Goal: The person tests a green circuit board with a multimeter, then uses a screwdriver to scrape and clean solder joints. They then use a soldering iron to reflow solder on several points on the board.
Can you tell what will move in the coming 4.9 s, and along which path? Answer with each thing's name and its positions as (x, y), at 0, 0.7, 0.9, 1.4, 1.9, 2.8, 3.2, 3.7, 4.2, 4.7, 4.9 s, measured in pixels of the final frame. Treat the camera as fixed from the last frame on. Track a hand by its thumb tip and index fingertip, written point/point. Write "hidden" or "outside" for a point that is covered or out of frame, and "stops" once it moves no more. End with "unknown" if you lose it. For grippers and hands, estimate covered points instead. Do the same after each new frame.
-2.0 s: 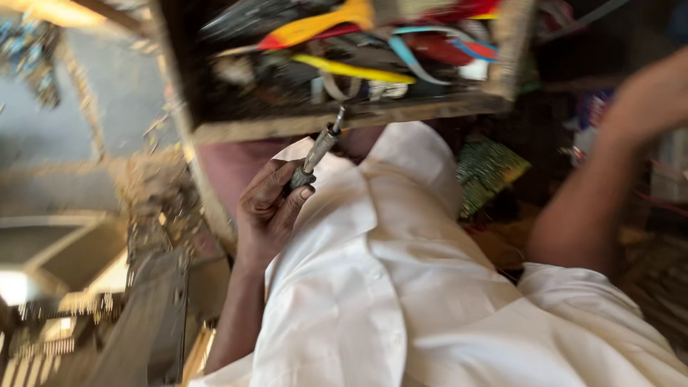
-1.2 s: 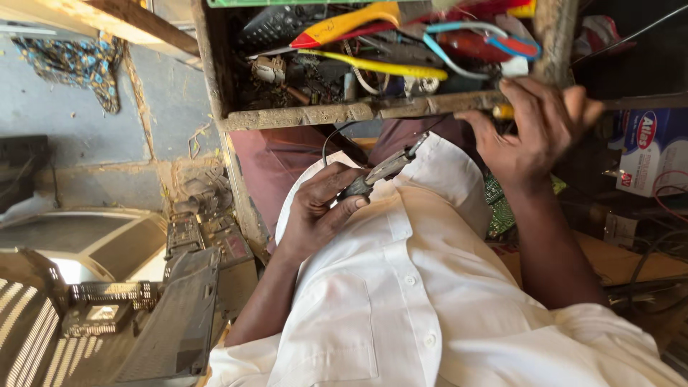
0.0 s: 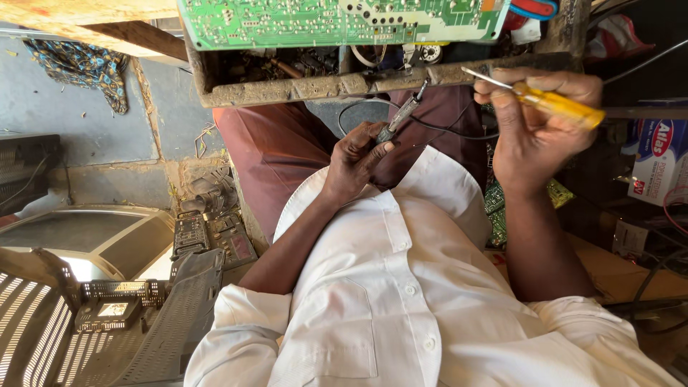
yellow-handled screwdriver: (537, 99) (497, 105) (486, 118) (495, 111) (499, 111) (493, 115) (494, 111) (503, 109) (486, 119) (490, 116) (480, 121)
left hand: (390, 146)/(391, 128) (391, 139)/(391, 116) (392, 140)/(392, 116) (393, 140)/(391, 112) (393, 140)/(391, 111) (391, 139)/(386, 109) (391, 139)/(385, 110) (392, 138)/(392, 110) (391, 139)/(386, 108) stops
right hand: (501, 87)/(542, 79) (456, 95)/(497, 86) (447, 98)/(486, 93) (454, 98)/(495, 90) (458, 93)/(504, 86) (448, 100)/(487, 94) (449, 97)/(495, 89) (462, 92)/(505, 88) (448, 99)/(488, 98) (446, 98)/(491, 92) (447, 98)/(484, 98)

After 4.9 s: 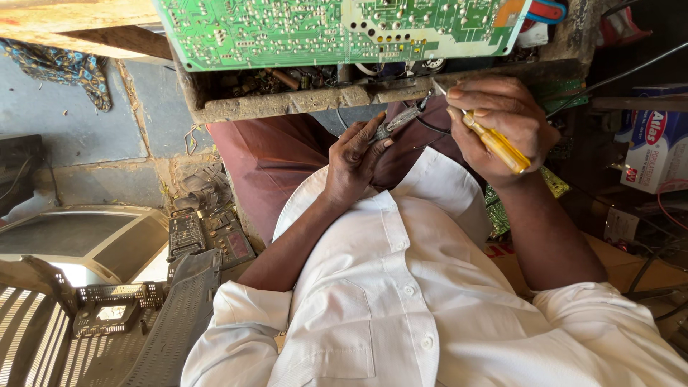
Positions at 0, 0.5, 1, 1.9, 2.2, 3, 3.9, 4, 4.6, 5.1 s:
soldering iron: (393, 125) (394, 126) (395, 127) (399, 131) (401, 129) (394, 127) (392, 126) (393, 127) (387, 136) (393, 141)
yellow-handled screwdriver: (485, 133) (490, 134) (496, 127) (528, 118) (511, 121) (505, 124) (504, 128) (502, 132) (535, 120) (537, 132)
left hand: (390, 144)/(383, 113) (391, 148)/(384, 115) (391, 148)/(385, 115) (385, 160)/(399, 154) (386, 160)/(398, 162) (388, 148)/(382, 128) (388, 145)/(377, 126) (388, 144)/(378, 125) (385, 152)/(383, 132) (389, 159)/(390, 137)
right hand: (450, 108)/(490, 111) (449, 111)/(492, 115) (455, 110)/(498, 107) (488, 101)/(533, 99) (473, 108)/(517, 105) (461, 109)/(505, 103) (461, 109)/(505, 105) (457, 112)/(501, 108) (500, 105)/(544, 104) (501, 119)/(544, 116)

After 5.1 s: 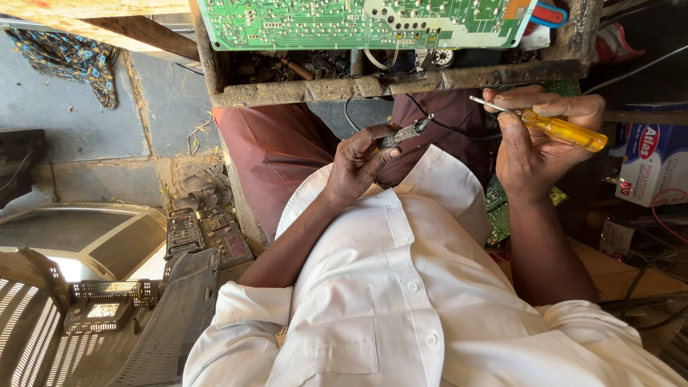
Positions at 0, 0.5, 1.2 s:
soldering iron: (400, 135) (400, 125) (402, 122)
yellow-handled screwdriver: (542, 123) (534, 114) (508, 115)
right hand: (507, 110)/(548, 107) (495, 100)/(540, 97) (468, 101)/(508, 96)

